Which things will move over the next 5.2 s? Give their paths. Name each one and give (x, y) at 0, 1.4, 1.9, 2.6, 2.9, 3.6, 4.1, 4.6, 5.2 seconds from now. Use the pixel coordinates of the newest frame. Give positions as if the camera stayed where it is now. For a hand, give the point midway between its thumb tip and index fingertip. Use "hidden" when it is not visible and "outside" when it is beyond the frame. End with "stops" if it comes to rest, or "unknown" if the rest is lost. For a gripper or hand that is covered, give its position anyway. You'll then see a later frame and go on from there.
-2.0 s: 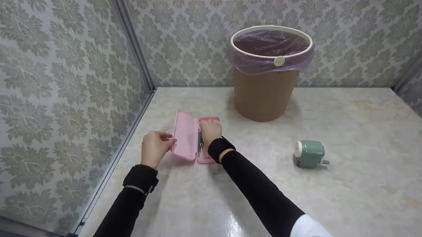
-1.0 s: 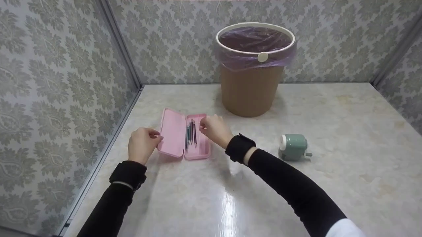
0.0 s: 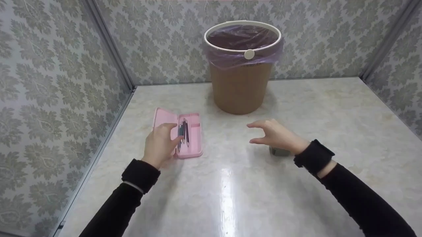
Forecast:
green crank pencil sharpener: (280, 150) (284, 142) (270, 139) (262, 136) (260, 136) (255, 134) (255, 139) (259, 151) (259, 147)
left hand: (175, 130) (248, 150) (255, 143) (255, 136) (254, 136) (250, 138) (248, 144) (250, 153) (248, 148)
right hand: (245, 132) (276, 137) (266, 132) (259, 132) (257, 132) (259, 135) (263, 133) (257, 145) (256, 146)

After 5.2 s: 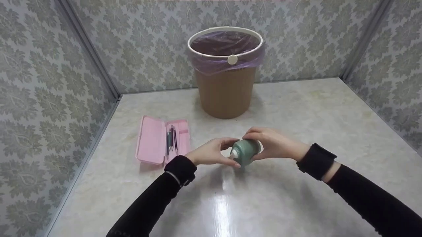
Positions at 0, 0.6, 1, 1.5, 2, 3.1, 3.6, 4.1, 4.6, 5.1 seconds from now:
green crank pencil sharpener: (245, 151) (241, 151) (238, 151) (233, 155) stops
left hand: (236, 152) (237, 153) (235, 153) (229, 155) stops
right hand: (243, 150) (240, 152) (237, 152) (241, 158) (238, 164) (236, 164) (235, 165) (236, 165) stops

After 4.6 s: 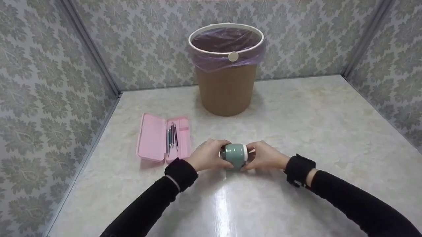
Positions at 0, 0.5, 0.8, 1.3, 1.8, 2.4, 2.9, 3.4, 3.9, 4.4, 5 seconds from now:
clear plastic shavings drawer: hidden (245, 164) (245, 164) (248, 161) (251, 159) (259, 156) (267, 118) (272, 61) (270, 33) (256, 33) (246, 39)
right hand: (237, 163) (239, 162) (238, 162) (244, 161) (251, 160) (261, 156) (269, 118) (273, 64) (270, 43) (261, 38) (251, 28)

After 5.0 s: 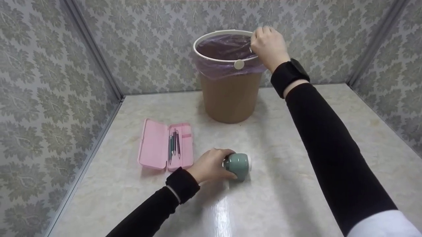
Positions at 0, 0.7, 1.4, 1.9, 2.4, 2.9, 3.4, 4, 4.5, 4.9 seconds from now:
clear plastic shavings drawer: (252, 47) hidden hidden hidden (254, 42) (263, 43) (271, 54) (265, 107) (266, 150) (261, 166)
right hand: (258, 36) (242, 40) (238, 46) (244, 40) (258, 42) (261, 48) (270, 60) (266, 110) (267, 151) (263, 166)

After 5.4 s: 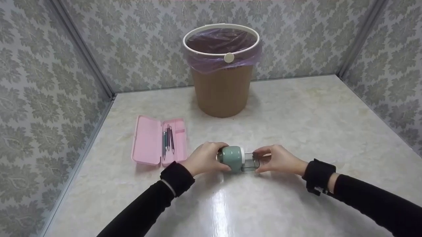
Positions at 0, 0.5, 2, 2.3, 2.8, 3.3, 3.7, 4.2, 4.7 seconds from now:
green crank pencil sharpener: (231, 158) (232, 158) (231, 158) (232, 158) (232, 158) (231, 158) (232, 155) (256, 133) (284, 113)
clear plastic shavings drawer: (250, 162) (247, 162) (242, 166) hidden hidden hidden hidden hidden hidden
left hand: (226, 158) (226, 158) (226, 158) (227, 158) (226, 158) (226, 158) (225, 152) (211, 134) (199, 125)
right hand: (250, 162) (244, 162) (234, 164) (233, 165) (231, 163) (231, 163) (232, 161) (256, 138) (281, 120)

